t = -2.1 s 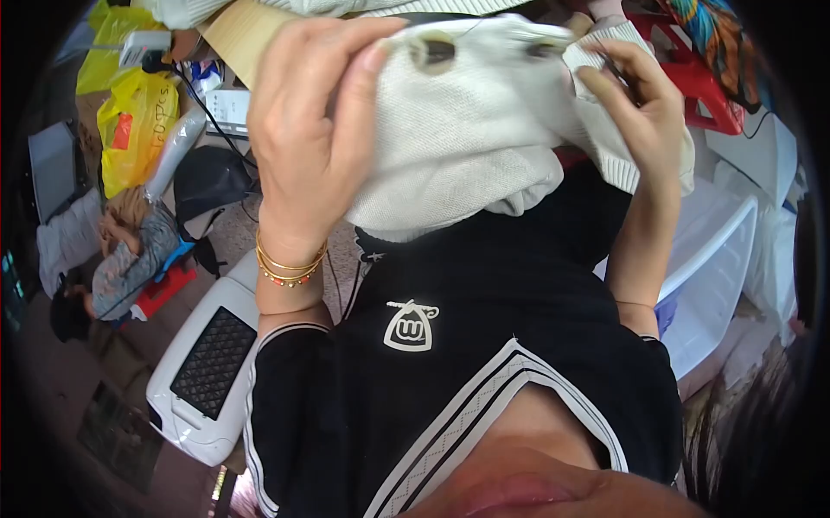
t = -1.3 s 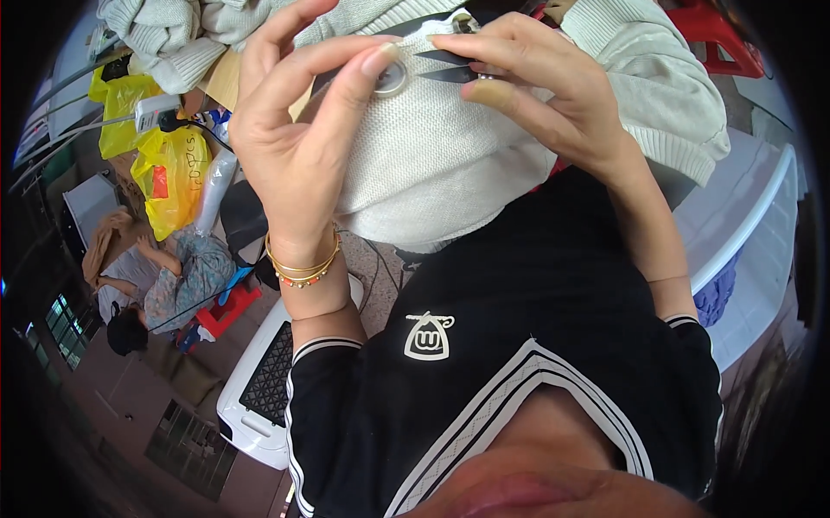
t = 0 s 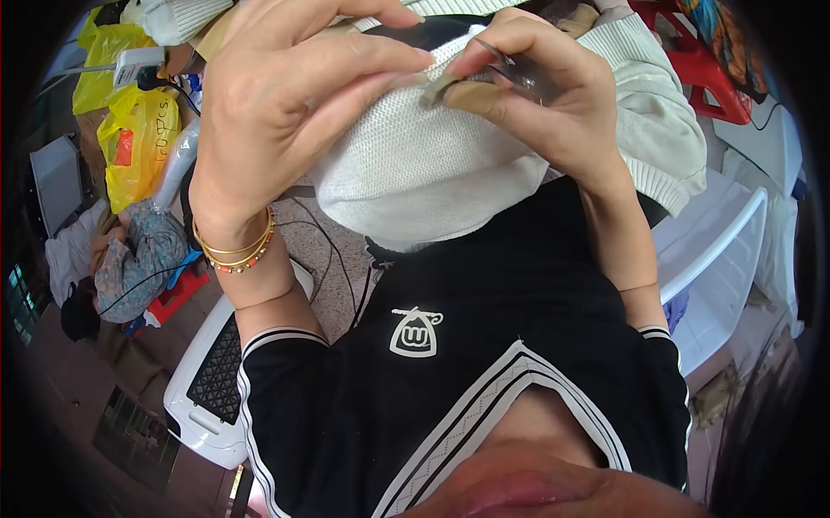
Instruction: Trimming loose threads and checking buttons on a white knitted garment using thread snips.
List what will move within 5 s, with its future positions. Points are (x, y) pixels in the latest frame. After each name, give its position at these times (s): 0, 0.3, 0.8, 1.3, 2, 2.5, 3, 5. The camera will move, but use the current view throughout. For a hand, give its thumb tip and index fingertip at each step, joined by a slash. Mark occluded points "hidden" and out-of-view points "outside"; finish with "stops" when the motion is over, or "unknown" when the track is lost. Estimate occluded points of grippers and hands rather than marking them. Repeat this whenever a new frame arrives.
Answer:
black thread snips: (508, 69) (499, 45) (467, 46) (470, 56) (474, 61) (510, 84) (509, 31) (621, 89)
white knitted buttoned cardigan: (434, 153) (425, 148) (420, 153) (430, 152) (430, 154) (436, 155) (451, 149) (435, 155)
left hand: (370, 71)/(405, 47) (385, 63)/(397, 48) (394, 59)/(400, 42) (392, 58)/(390, 40) (356, 60)/(359, 31) (368, 81)/(374, 52) (405, 65)/(406, 40) (359, 119)/(357, 82)
right hand: (464, 118)/(464, 91) (469, 90)/(451, 25) (488, 70)/(441, 29) (499, 84)/(442, 39) (493, 76)/(452, 35) (451, 82)/(430, 45) (464, 41)/(437, 20) (555, 89)/(568, 60)

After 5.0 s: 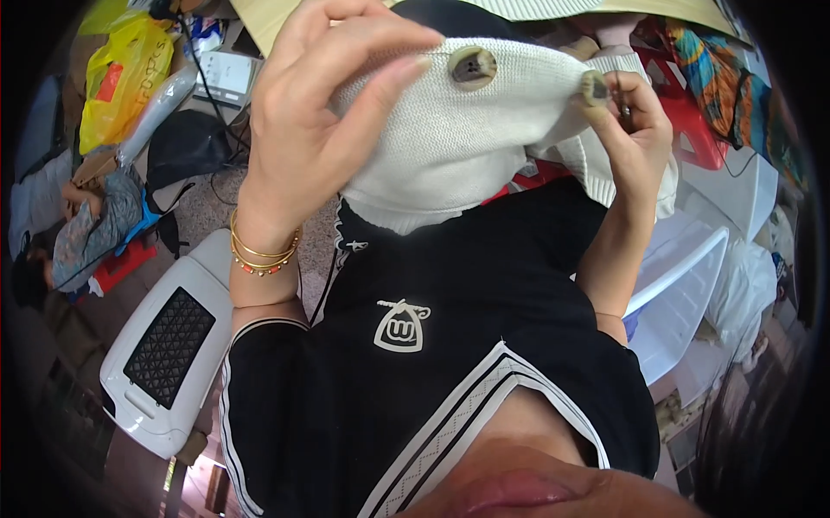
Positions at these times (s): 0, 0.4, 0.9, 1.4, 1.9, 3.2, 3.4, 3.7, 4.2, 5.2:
black thread snips: (625, 114) (543, 67) (547, 43) (517, 71) (510, 82) (552, 71) (526, 79) (507, 73) (503, 68) (525, 76)
white knitted buttoned cardigan: (454, 129) (463, 131) (469, 123) (458, 132) (459, 138) (460, 128) (463, 132) (455, 135) (451, 137) (408, 145)
left hand: (405, 69)/(417, 35) (421, 62)/(431, 32) (430, 48)/(428, 29) (421, 48)/(418, 31) (434, 46)/(422, 28) (436, 74)/(443, 37) (441, 74)/(448, 36) (440, 75)/(445, 37) (436, 74)/(446, 30) (357, 86)/(367, 60)
right hand: (568, 101)/(585, 81) (539, 87)/(534, 36) (530, 74)/(527, 3) (516, 97)/(499, 30) (526, 110)/(491, 41) (509, 77)/(521, 25) (507, 102)/(513, 43) (500, 103)/(503, 43) (497, 93)/(498, 49) (500, 97)/(514, 38)

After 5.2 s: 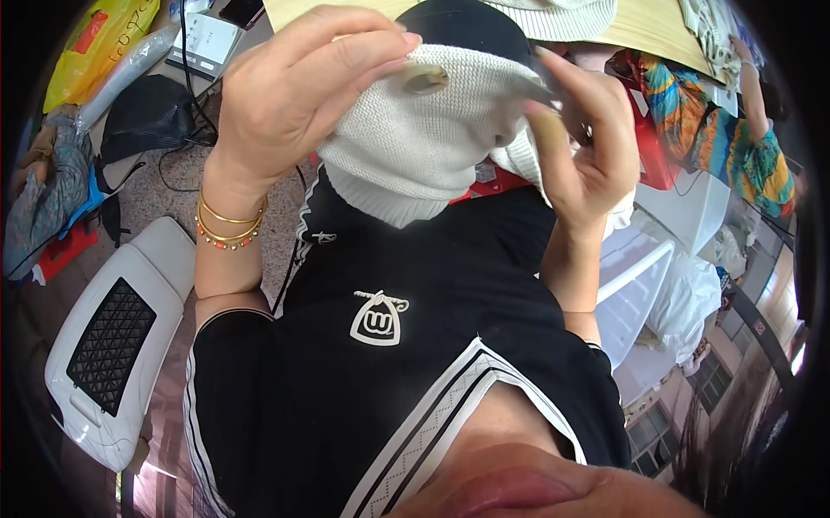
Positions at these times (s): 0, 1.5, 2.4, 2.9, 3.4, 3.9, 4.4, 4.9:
black thread snips: (545, 88) (485, 53) (478, 96) (536, 81) (593, 72) (547, 77) (486, 79) (464, 110)
white knitted buttoned cardigan: (421, 132) (410, 136) (419, 149) (423, 131) (435, 146) (435, 135) (430, 148) (433, 155)
left hand: (378, 63)/(401, 39) (386, 57)/(391, 38) (399, 55)/(407, 34) outside (377, 90)/(402, 54) (385, 81)/(402, 59) (380, 78)/(385, 62) (411, 74)/(405, 57)
right hand: (514, 102)/(546, 53) (483, 90)/(464, 31) (478, 112)/(460, 52) (488, 117)/(488, 42) (550, 75)/(557, 68) (511, 101)/(544, 34) (488, 116)/(486, 39) (488, 144)/(471, 72)

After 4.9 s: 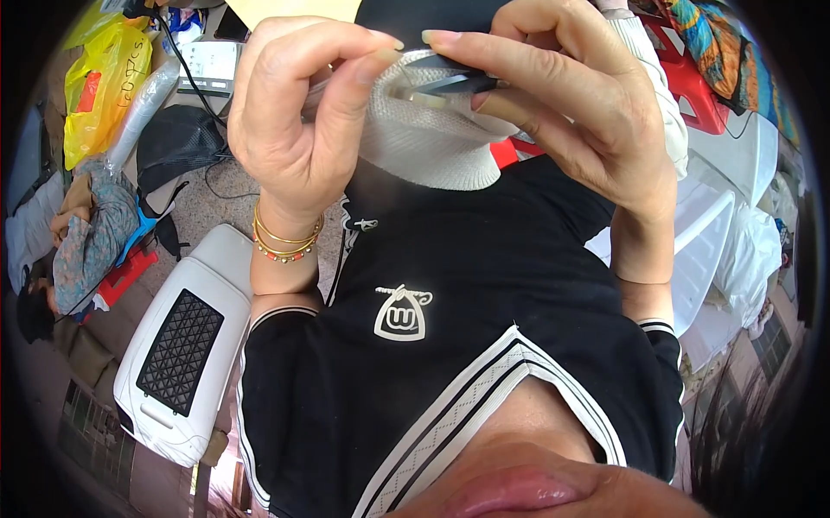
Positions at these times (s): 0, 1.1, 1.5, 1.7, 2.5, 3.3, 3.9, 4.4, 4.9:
black thread snips: (456, 75) (493, 56) (491, 56) (536, 74) (557, 91) (542, 101) (530, 106) (587, 98) (627, 139)
white knitted buttoned cardigan: (434, 132) (423, 133) (418, 132) (439, 130) (482, 124) (466, 119) (472, 127) (447, 111) (551, 69)
left hand: (387, 50)/(371, 37) (302, 106)/(334, 47) (333, 141)/(346, 90) (353, 128)/(380, 86) (452, 114)/(460, 46) (445, 98)/(456, 42) (465, 116)/(468, 53) (303, 120)/(319, 4) unknown
right hand: (496, 107)/(450, 31) (445, 89)/(446, 31) (435, 85)/(440, 23) (472, 113)/(483, 35) (504, 109)/(515, 69) (535, 127)/(553, 65) (528, 131)/(543, 75) (568, 105)/(598, 61) (619, 146)/(628, 141)

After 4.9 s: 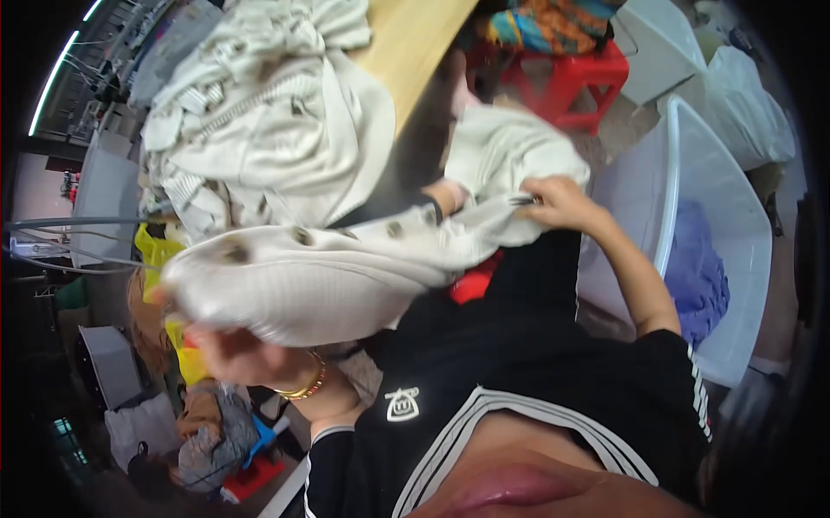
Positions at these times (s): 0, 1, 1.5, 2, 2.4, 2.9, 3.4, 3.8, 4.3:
black thread snips: (528, 199) (614, 169) (594, 168) (560, 148) (435, 168) (357, 169) (350, 151) (360, 162) (352, 172)
white knitted buttoned cardigan: (383, 253) outside outside outside hidden hidden hidden hidden hidden
white knitted buttoned cardigan: hidden (242, 63) (271, 25) (225, 203) (334, 230) (332, 229) (336, 229) (341, 235) (354, 238)
right hand: (527, 211)/(531, 199) (595, 163)/(593, 137) (571, 163)/(568, 143) (532, 148)/(527, 124) (418, 184)/(396, 139) (345, 183)/(322, 147) (352, 175)/(320, 130) (375, 169)/(344, 143) (369, 176)/(336, 156)

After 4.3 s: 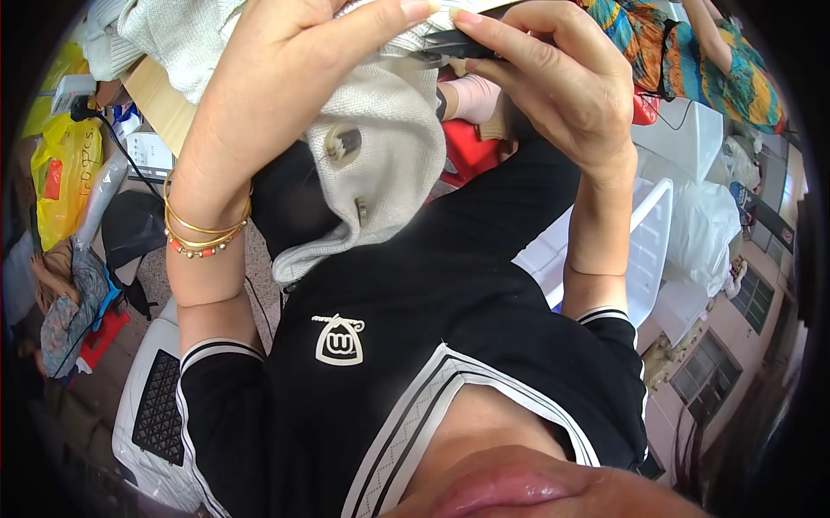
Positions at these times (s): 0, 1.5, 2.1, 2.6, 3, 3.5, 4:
black thread snips: (460, 45) (451, 55) (462, 56) (447, 57) (468, 51) (462, 53) (459, 53)
white knitted buttoned cardigan: (379, 136) (377, 159) (382, 176) (375, 159) (379, 154) (376, 175) (380, 148)
left hand: outside/(420, 22) (414, 0)/(425, 37) (383, 8)/(418, 54) (428, 2)/(429, 29) outside/(419, 30) (356, 8)/(380, 61) (420, 2)/(422, 33)
right hand: (476, 70)/(463, 6) (480, 65)/(448, 22) (484, 76)/(466, 25) (484, 76)/(454, 28) (481, 75)/(477, 17) (479, 81)/(471, 16) (476, 81)/(464, 18)

